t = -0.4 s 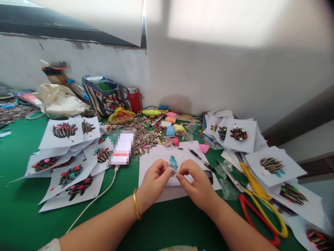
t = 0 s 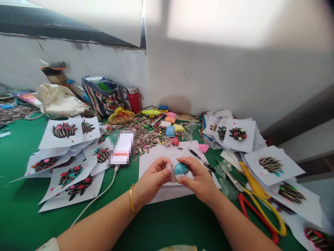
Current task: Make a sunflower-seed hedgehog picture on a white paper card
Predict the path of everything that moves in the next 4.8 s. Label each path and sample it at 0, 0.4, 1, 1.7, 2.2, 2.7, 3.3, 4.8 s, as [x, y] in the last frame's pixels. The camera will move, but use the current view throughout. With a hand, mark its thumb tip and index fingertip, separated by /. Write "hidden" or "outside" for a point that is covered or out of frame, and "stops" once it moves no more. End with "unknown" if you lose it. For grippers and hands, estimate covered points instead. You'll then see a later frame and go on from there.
turquoise modeling clay: [181, 169] [179, 172] [179, 164] [175, 169] [174, 175] [177, 169] [176, 170] [175, 184]
small clear plastic wrapper: [173, 172] [170, 171] [174, 165] [174, 166] [175, 166] [177, 166] [176, 168] [175, 174]
left hand: [173, 167]/[170, 166] [171, 164]/[167, 166] [174, 168]/[173, 163] [175, 173]/[177, 169] [173, 176]/[178, 171] [172, 169]/[173, 164] [175, 170]/[172, 173] [172, 164]/[168, 170]
right hand: [178, 179]/[178, 161] [177, 177]/[176, 168] [182, 168]/[182, 160] [179, 171]/[177, 167] [176, 173]/[180, 175] [181, 166]/[181, 170] [183, 173]/[181, 173] [180, 176]/[180, 173]

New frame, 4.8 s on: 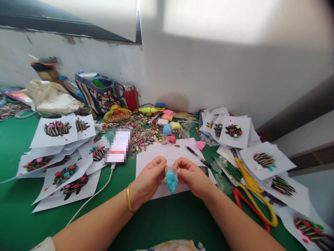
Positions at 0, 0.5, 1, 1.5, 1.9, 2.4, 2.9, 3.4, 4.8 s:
turquoise modeling clay: [171, 181] [167, 168] [168, 165] [169, 164] [168, 165] [167, 164] [167, 163] [166, 165] [159, 164]
small clear plastic wrapper: [171, 172] [174, 164] [175, 165] [176, 165] [177, 165] [176, 162] stops
left hand: [168, 161]/[164, 167] [165, 162]/[166, 158] [172, 167]/[170, 161] [172, 168]/[170, 161] [172, 168]/[170, 162] [171, 168]/[169, 162] [169, 167]/[172, 157] [171, 167]/[170, 157] [169, 161]/[168, 164]
right hand: [177, 173]/[177, 170] [180, 164]/[182, 165] [181, 162]/[184, 162] [181, 162]/[184, 164] [183, 160]/[186, 164] [184, 158]/[187, 162] [184, 156]/[188, 162] [186, 155]/[187, 162] [179, 161]/[178, 148]

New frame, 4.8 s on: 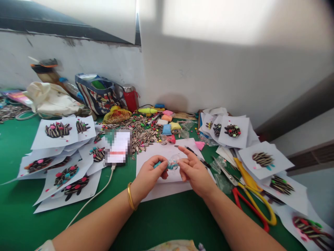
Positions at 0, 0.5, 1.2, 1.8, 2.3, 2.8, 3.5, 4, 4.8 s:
turquoise modeling clay: [159, 165] [160, 165] [160, 163] [165, 161] [166, 158] [157, 154] [161, 158] [166, 162] [163, 160]
small clear plastic wrapper: [174, 163] [173, 164] [172, 162] [173, 163] [174, 159] [172, 156] [175, 157] [176, 160] [175, 162]
left hand: [169, 161]/[168, 164] [172, 173]/[171, 159] [168, 166]/[169, 153] [167, 164]/[166, 159] [164, 162]/[167, 152] [159, 158]/[161, 150] [161, 159]/[163, 153] [166, 163]/[169, 159] [165, 162]/[165, 153]
right hand: [179, 161]/[178, 148] [178, 160]/[176, 154] [178, 163]/[173, 153] [177, 163]/[171, 155] [181, 158]/[178, 154] [182, 157]/[180, 153] [184, 159]/[182, 153] [182, 162]/[183, 158] [182, 167]/[178, 152]

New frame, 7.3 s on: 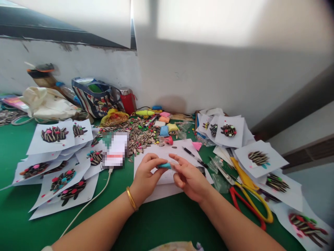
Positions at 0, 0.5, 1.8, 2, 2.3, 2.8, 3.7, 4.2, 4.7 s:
turquoise modeling clay: [165, 166] [157, 161] [161, 172] [161, 174] [161, 168] [163, 164] [159, 167] [156, 169] [167, 167]
small clear plastic wrapper: [174, 166] [202, 145] [214, 162] stops
left hand: [166, 167]/[167, 161] [153, 154]/[155, 155] unknown
right hand: [174, 163]/[170, 156] [204, 151]/[204, 142] [133, 229]/[124, 190] [150, 184]/[150, 157] [177, 162]/[177, 151] [176, 167]/[174, 155] [151, 206]/[153, 165] [153, 201]/[153, 164] [167, 175]/[165, 159]

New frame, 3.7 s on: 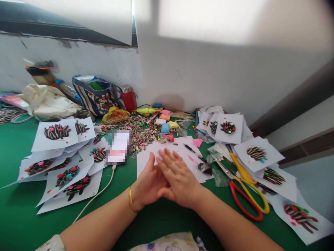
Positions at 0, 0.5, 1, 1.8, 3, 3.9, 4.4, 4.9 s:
turquoise modeling clay: [162, 162] [159, 164] [170, 162] [171, 162] [171, 162] [173, 163] [170, 165] [169, 162]
left hand: [153, 149]/[176, 152] [145, 148]/[170, 147] [171, 163]/[176, 160] [172, 164]/[173, 162] [171, 165]/[172, 156] [162, 158]/[164, 150] [169, 163]/[170, 161] [167, 162]/[168, 159]
right hand: [156, 198]/[156, 160] [157, 193]/[156, 159] [170, 170]/[168, 154] [172, 166]/[168, 158] [169, 167]/[165, 168] [174, 165]/[172, 169] [168, 171]/[168, 170] [170, 168]/[169, 167]

